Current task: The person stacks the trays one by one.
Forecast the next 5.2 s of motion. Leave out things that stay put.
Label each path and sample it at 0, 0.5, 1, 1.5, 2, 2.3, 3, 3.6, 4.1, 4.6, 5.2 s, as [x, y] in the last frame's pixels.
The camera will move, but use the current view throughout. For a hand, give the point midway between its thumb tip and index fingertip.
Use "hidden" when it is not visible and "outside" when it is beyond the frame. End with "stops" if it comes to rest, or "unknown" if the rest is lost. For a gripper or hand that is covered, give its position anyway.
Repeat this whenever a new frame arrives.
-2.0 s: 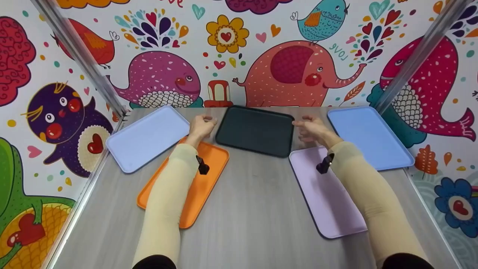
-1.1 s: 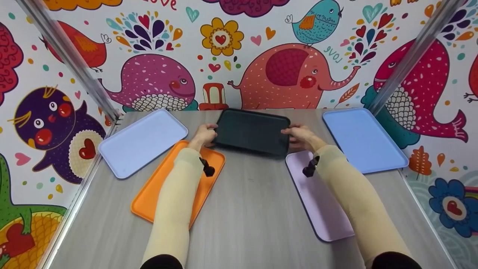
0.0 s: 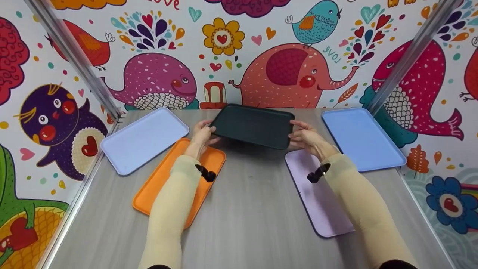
left hand: [213, 128] [226, 137] [235, 138] [229, 135] [229, 132] [228, 131] [226, 129] [227, 131] [227, 134] stops
right hand: [290, 132] [287, 135] [286, 136] [289, 137] [292, 119] [288, 121] [282, 133] [282, 135] [279, 138] stops

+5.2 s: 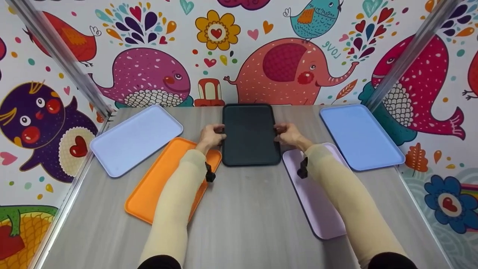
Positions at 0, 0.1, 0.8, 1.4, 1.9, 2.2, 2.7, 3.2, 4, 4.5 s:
orange tray: [159, 180] [159, 180] [159, 180] [159, 180] [159, 180] [159, 180] [175, 184] [175, 184] [180, 164] [187, 153]
left hand: [225, 134] [224, 134] [202, 139] [181, 152] [156, 165] [153, 170] [152, 172] [151, 172] [151, 160] [158, 149]
right hand: [275, 136] [275, 135] [263, 140] [231, 166] [214, 178] [210, 179] [210, 179] [208, 178] [207, 167] [215, 153]

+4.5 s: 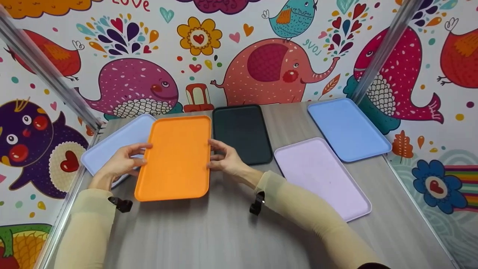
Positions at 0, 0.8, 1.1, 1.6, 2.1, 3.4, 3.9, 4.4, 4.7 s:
orange tray: [176, 157] [199, 141] [210, 136] [224, 133] [238, 130] stops
left hand: [150, 157] [172, 142] [181, 138] [196, 134] [210, 131] [216, 136] [215, 138] [216, 136] [221, 132]
right hand: [206, 156] [229, 139] [238, 133] [252, 129] [262, 128] [265, 132] [264, 133] [265, 134] [269, 131]

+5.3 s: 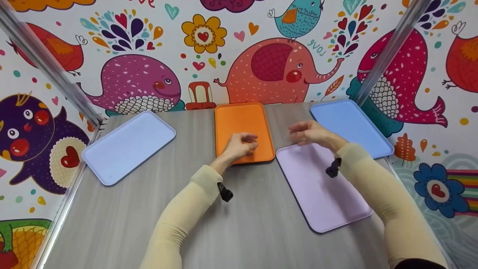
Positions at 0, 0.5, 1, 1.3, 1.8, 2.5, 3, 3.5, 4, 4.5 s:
lilac tray: [323, 185] [323, 185] [323, 185] [323, 185] [321, 182] [319, 174] [309, 158] [293, 148] [271, 137] [252, 130]
left hand: [258, 144] [272, 162] [283, 171] [287, 175] [289, 174] [283, 164] [274, 145] [260, 133] [239, 126] [220, 124]
right hand: [290, 136] [316, 147] [338, 164] [337, 169] [340, 173] [340, 170] [331, 152] [318, 142] [296, 130] [276, 123]

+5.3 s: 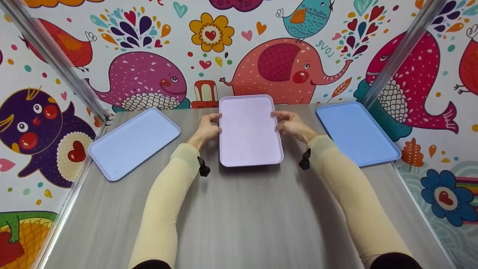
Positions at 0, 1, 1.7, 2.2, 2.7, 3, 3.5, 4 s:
left hand: [220, 127] [221, 129] [220, 130] [217, 128] [202, 128] [187, 133] [150, 142] [113, 153]
right hand: [273, 125] [271, 127] [272, 127] [268, 121] [247, 119] [232, 119] [211, 127] [194, 123]

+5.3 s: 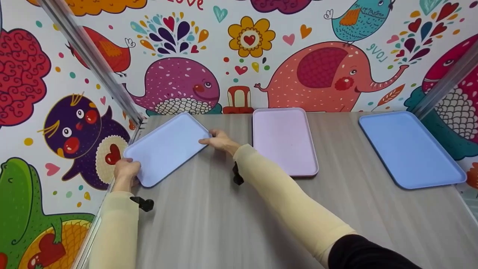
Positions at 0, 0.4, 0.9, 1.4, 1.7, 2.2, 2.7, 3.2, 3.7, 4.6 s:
pale periwinkle tray: [167, 149] [166, 149] [166, 148] [170, 146] [176, 145] [191, 142] [201, 140] [208, 141] [210, 149] [239, 145]
left hand: [132, 166] [131, 167] [130, 167] [136, 164] [143, 165] [156, 162] [165, 158] [164, 144] [177, 145] [205, 142]
right hand: [205, 139] [206, 139] [206, 138] [208, 136] [205, 142] [210, 147] [220, 145] [231, 142] [237, 143] [267, 139]

